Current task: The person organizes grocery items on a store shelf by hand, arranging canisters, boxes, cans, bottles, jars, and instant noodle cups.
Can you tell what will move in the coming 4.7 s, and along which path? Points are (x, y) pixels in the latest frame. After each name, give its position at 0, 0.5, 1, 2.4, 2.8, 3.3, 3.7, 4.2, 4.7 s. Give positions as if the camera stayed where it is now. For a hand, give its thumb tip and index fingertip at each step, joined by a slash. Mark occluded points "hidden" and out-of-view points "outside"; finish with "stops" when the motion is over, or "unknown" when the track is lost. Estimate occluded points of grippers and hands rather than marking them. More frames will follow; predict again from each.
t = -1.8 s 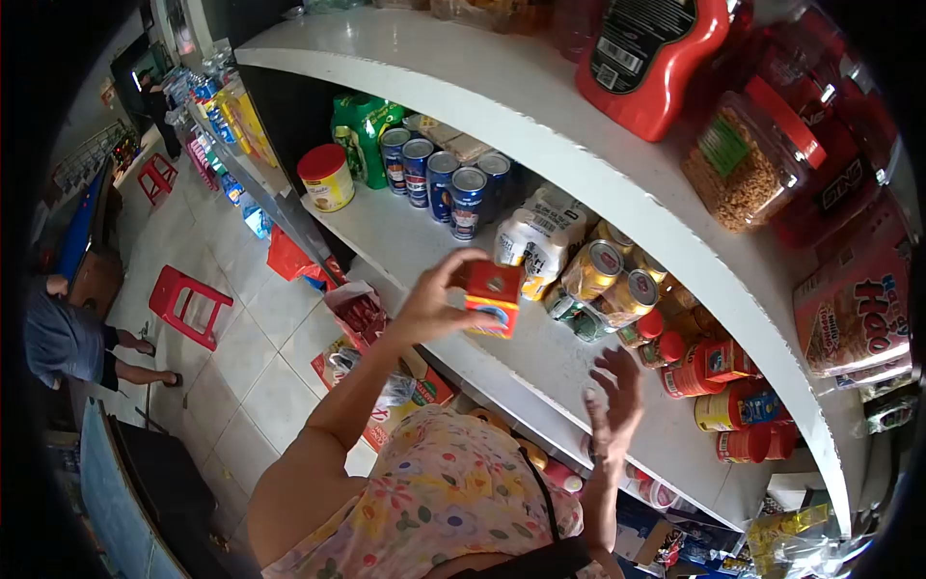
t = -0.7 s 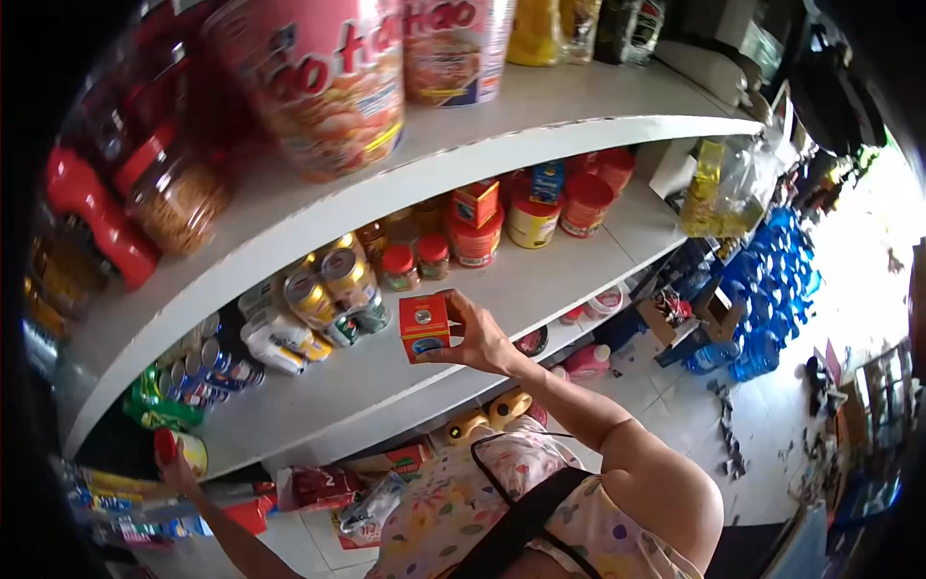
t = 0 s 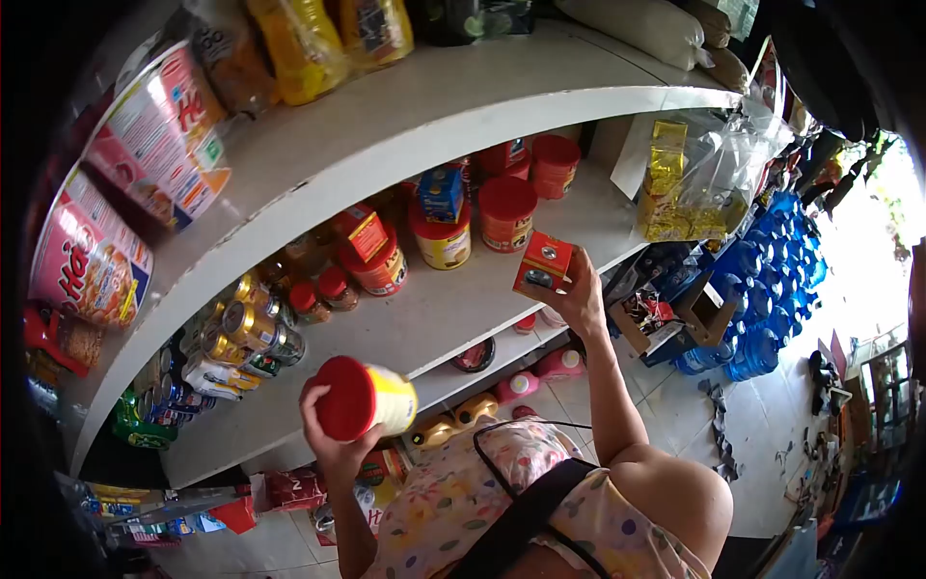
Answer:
small orange-red box: (546, 268) (678, 293) (658, 287) (501, 191) stops
yellow canister with red lid: (365, 400) (584, 205) (568, 201) stops
pink instant noodle cup: (90, 261) (90, 261) (90, 261) (90, 261) (90, 261) (90, 261) (67, 290) (251, 474) (230, 510)
pink instant noodle cup: (162, 138) (162, 138) (162, 138) (162, 138) (162, 138) (162, 138) (155, 141) (313, 368) (279, 435)
left hand: (378, 426)/(328, 389) (598, 220)/(574, 186) (690, 273)/(698, 245) outside outside (193, 578)/(144, 535) unknown
right hand: (529, 287)/(553, 251) (661, 311)/(679, 281) (648, 286)/(661, 256) (417, 318)/(408, 290) (420, 449)/(406, 436) (132, 188)/(177, 10) (150, 184)/(188, 89) (335, 427)/(323, 345) (297, 465)/(280, 410)

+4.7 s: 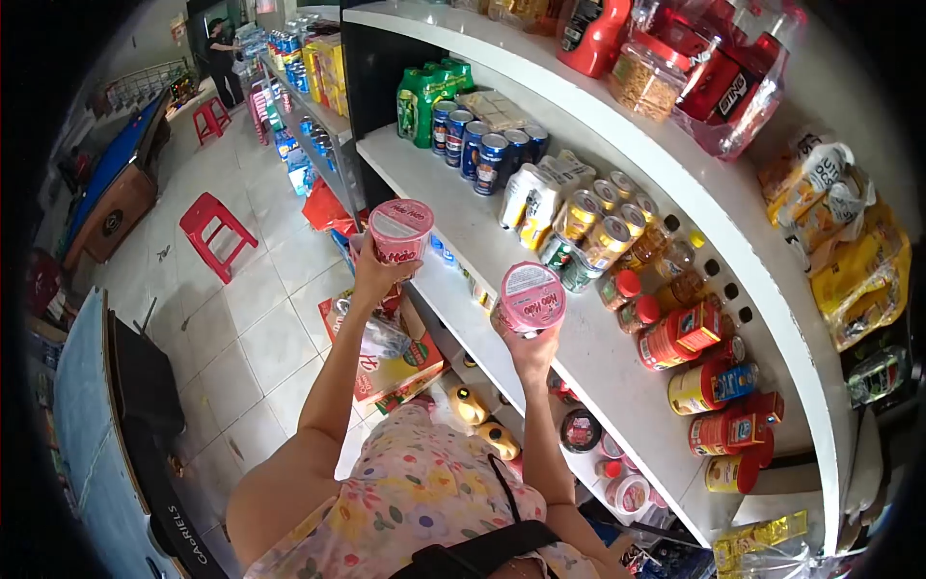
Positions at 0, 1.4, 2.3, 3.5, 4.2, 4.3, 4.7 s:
pink instant noodle cup: (399, 233) (393, 128) stops
pink instant noodle cup: (531, 300) (435, 160) stops
red sauce squeeze bottle: (598, 19) (598, 19) (604, 9) (473, 193) (471, 194) (476, 197) (597, 293)
clear jar with red lid: (650, 75) (650, 75) (651, 76) (505, 235) (594, 320) (610, 333) (628, 340)
left hand: (419, 266)/(388, 225) (406, 156)/(374, 129) (610, 52)/outside (480, 214)/(467, 180) (479, 213)/(475, 195) (482, 218)/(478, 200) (592, 321)/(594, 289)
right hand: (498, 320)/(550, 294) (424, 187)/(464, 174) (635, 71)/(694, 54) (486, 238)/(523, 229) (574, 316)/(611, 319) (591, 331)/(627, 333) (611, 341)/(650, 338)

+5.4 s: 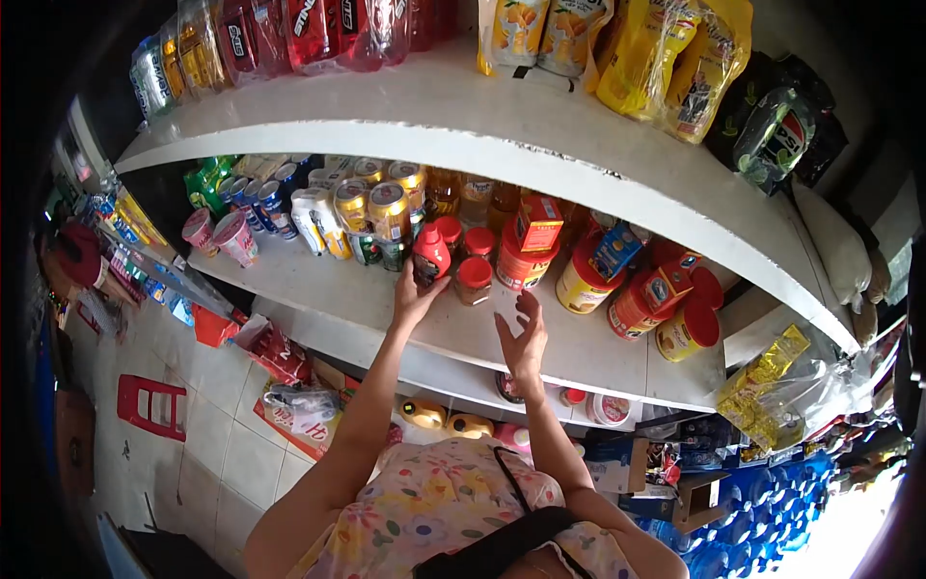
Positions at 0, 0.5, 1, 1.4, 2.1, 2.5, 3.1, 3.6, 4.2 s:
left hand: (447, 279)/(420, 250) (441, 276)/(425, 256) (445, 281)/(423, 256) (442, 282)/(424, 256) (446, 282)/(425, 256) (450, 285)/(424, 257) (403, 312)/(377, 291) (292, 352)/(282, 347) (235, 401)/(226, 395)
right hand: (498, 317)/(525, 291) (593, 319)/(601, 311) (596, 261)/(633, 252) (596, 272)/(635, 259) (642, 335)/(671, 328) (683, 342)/(716, 351) (566, 318)/(565, 313) (393, 315)/(393, 307) (255, 286)/(265, 236)

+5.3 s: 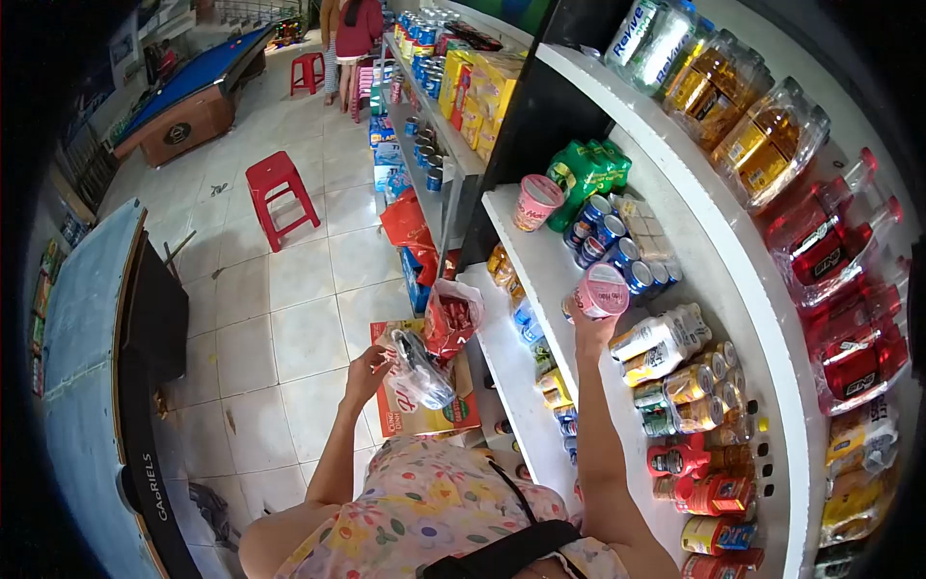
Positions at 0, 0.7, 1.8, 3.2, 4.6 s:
pink instant noodle cup: (537, 201) (538, 198) (577, 254) (584, 257) (584, 257)
pink instant noodle cup: (599, 294) (621, 421) (602, 300) stops
clear jar with red lid: (671, 489) (671, 489) (671, 489) (676, 487) (678, 563)
left hand: (392, 363)/(385, 350) (548, 225)/(527, 185) (567, 281)/(552, 245) (660, 477)/(674, 444) (662, 480)/(669, 451)
right hand: (570, 302)/(607, 290) (588, 419)/(620, 419) (573, 309)/(615, 309) (662, 497)/(684, 508) outside

